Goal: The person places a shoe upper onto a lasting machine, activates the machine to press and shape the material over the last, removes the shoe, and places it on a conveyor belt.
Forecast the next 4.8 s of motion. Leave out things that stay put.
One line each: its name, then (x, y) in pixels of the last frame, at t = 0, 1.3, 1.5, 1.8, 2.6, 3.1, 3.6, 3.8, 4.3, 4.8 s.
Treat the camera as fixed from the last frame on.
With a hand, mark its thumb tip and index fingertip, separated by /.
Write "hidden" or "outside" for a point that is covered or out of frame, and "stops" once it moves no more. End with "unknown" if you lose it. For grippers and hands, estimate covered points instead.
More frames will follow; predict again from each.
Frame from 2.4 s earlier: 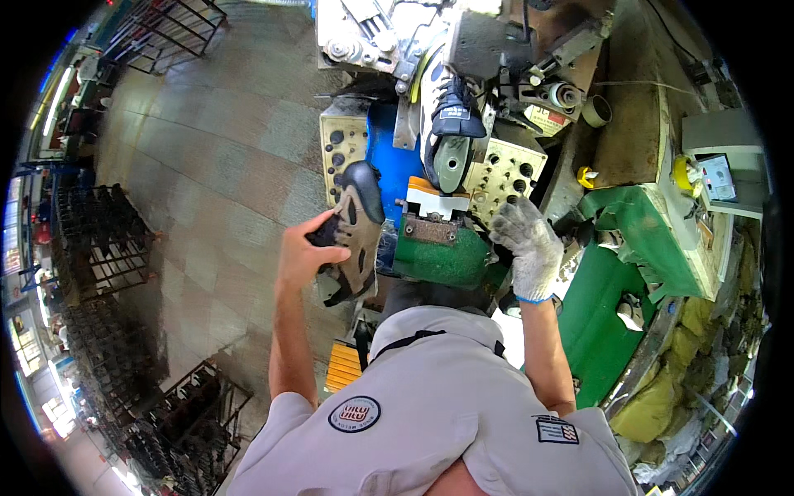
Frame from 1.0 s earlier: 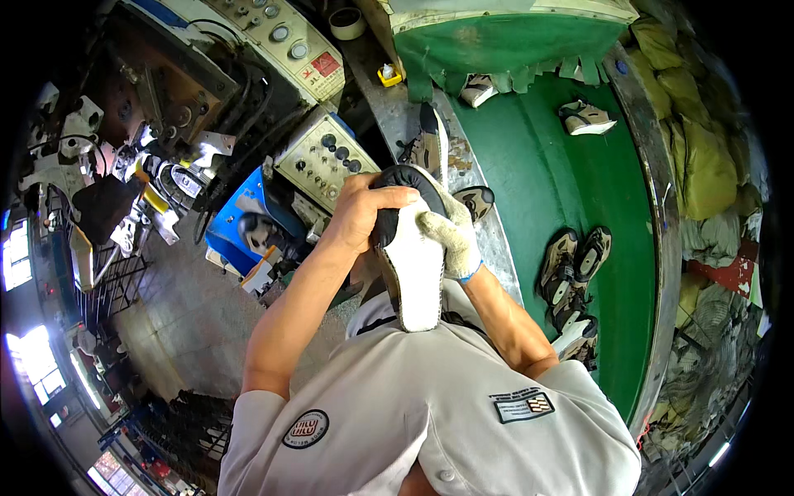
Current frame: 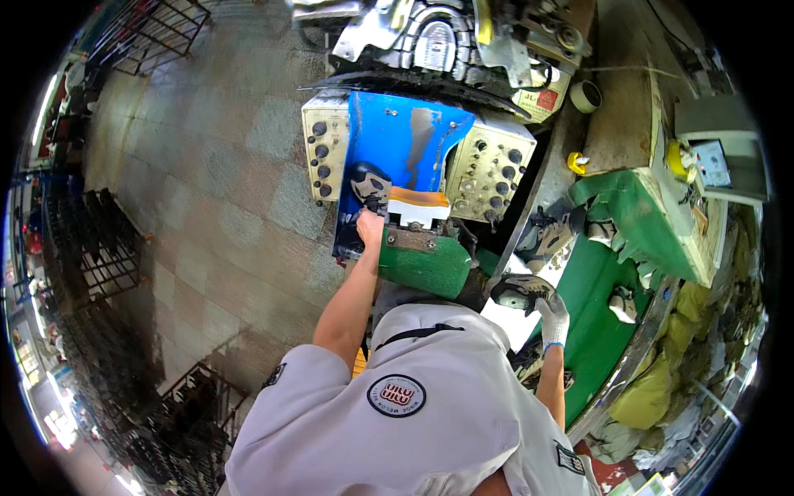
tan and black shoe on a last: (370, 190) (530, 299) (532, 308) (527, 310) (538, 311) (539, 316) (551, 344) stops
tan and black shoe on a last: (602, 232) (602, 232) (602, 232) (602, 232) (602, 232) (602, 232) (602, 232) (600, 243) (605, 269) (534, 192)
left hand: (381, 211)/(371, 211) (548, 234)/(548, 239) (557, 277)/(552, 255) (558, 287)/(552, 262) (588, 312)/(584, 284) (553, 280)/(552, 251) (442, 207)/(438, 189) (433, 205)/(429, 191) (447, 207)/(445, 197) (501, 136)/(504, 135)
right hand: (541, 300)/(555, 294) (595, 281)/(562, 236) (586, 279)/(564, 246) (585, 282)/(566, 253) (596, 297)/(584, 268) (593, 312)/(589, 290) (588, 282)/(590, 295) (602, 238)/(596, 253) (593, 289)/(585, 269) (562, 207)/(537, 177)

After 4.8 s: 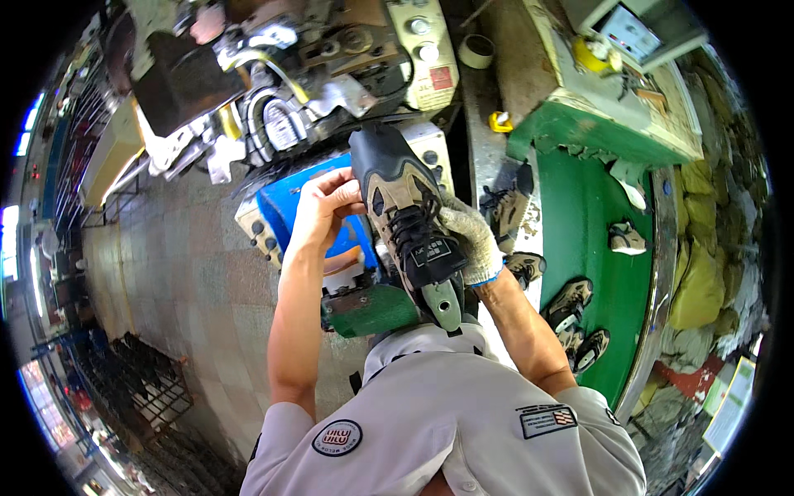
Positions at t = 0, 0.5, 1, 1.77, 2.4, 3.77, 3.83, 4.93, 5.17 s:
tan and black shoe on a last: (404, 221) (320, 192) (287, 171) (290, 167) (294, 166) (305, 176) (276, 174) (285, 175) (292, 170)
left hand: (359, 182)/(366, 175) (279, 176)/(277, 170) (257, 175)/(251, 164) (272, 182)/(290, 170) (275, 177)/(298, 171) (306, 200)/(270, 183) (321, 199)/(265, 179) (310, 193)/(267, 179) (315, 191)/(276, 179)
right hand: (445, 213)/(418, 191) (348, 175)/(345, 154) (313, 160)/(312, 144) (315, 156)/(316, 147) (320, 156)/(324, 148) (421, 181)/(410, 170) (436, 191)/(423, 177) (442, 214)/(433, 198) (453, 213)/(443, 198)

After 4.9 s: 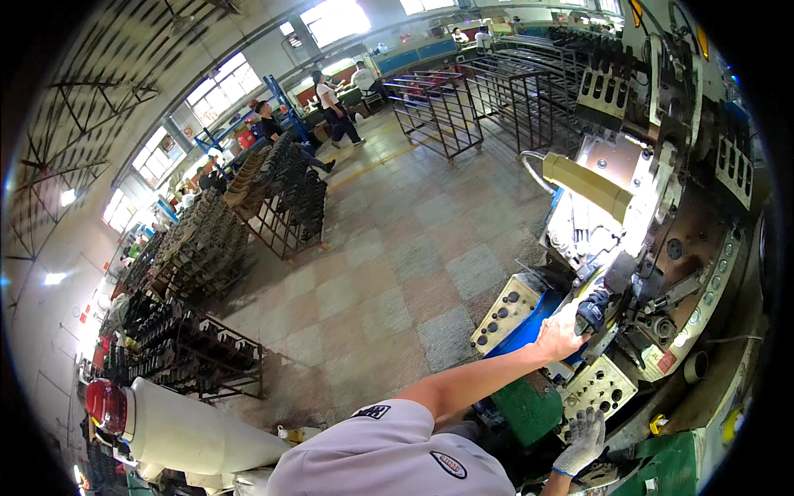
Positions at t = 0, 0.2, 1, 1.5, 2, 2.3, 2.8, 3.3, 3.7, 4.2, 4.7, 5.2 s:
tan and black shoe on a last: (592, 310) (595, 312) (580, 400) (569, 432) (566, 466) outside outside stops
tan and black shoe on a last: (600, 470) (600, 470) (600, 470) (600, 470) (600, 470) (600, 470) (600, 470) (599, 472) (595, 474) (591, 430) (529, 346) (421, 248)
left hand: (587, 333)/(583, 298) (588, 335)/(583, 304) (562, 392)/(581, 393) (573, 387)/(585, 382) (585, 450)/(595, 443) (560, 437)/(569, 421) (545, 395)/(554, 378) (538, 387)/(548, 374) (538, 389)/(551, 376) (543, 420)/(557, 394) (484, 369)/(500, 351) (402, 268)/(410, 254)
right hand: (598, 423)/(601, 413) (600, 430)/(602, 419) (622, 445)/(612, 410) (611, 436)/(624, 409) (599, 467)/(609, 452) outside outside (585, 480)/(589, 493) (588, 476)/(588, 469) (545, 476)/(570, 427) (493, 429)/(544, 395) (528, 495)/outside

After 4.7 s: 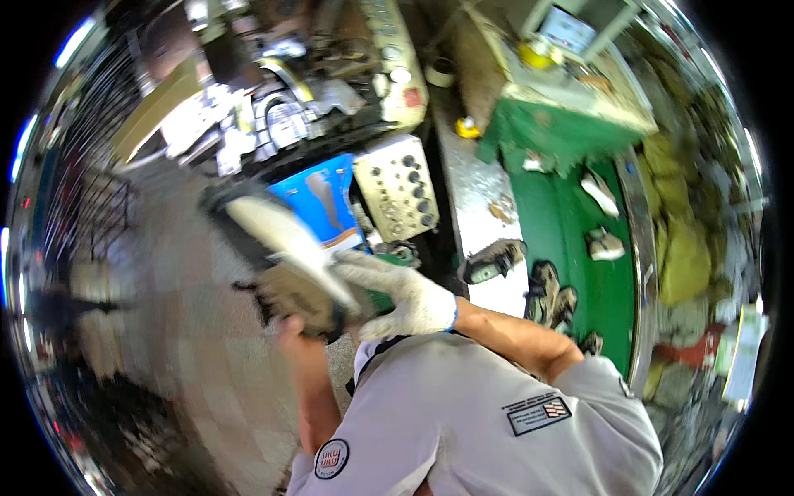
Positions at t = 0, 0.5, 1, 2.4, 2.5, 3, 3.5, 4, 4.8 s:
tan and black shoe on a last: (283, 258) (161, 332) (161, 330) (195, 342) (196, 341) (193, 343) (199, 344) (200, 359) (207, 347)
tan and black shoe on a last: (493, 260) (493, 260) (489, 249) (293, 168) (269, 169) (274, 173) (267, 188) (271, 221) (273, 234)
left hand: (295, 318)/(285, 287) (173, 364)/(165, 346) (170, 364)/(164, 340) (212, 373)/(204, 344) (212, 372)/(204, 344) (217, 370)/(206, 344) (226, 373)/(216, 346) (228, 367)/(237, 340) (236, 353)/(251, 329)
right hand: (368, 334)/(347, 261) (477, 279)/(482, 291) (478, 256)/(483, 247) (310, 217)/(382, 128) (303, 209)/(367, 120) (308, 204)/(376, 127) (305, 219)/(371, 136) (307, 238)/(366, 155) (314, 249)/(368, 164)

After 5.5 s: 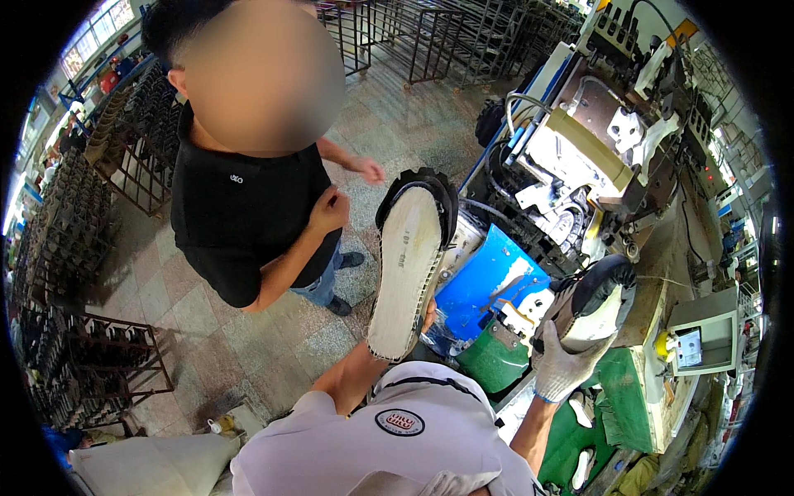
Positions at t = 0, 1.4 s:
right hand: (554, 325)/(614, 327) (552, 328)/(596, 320)

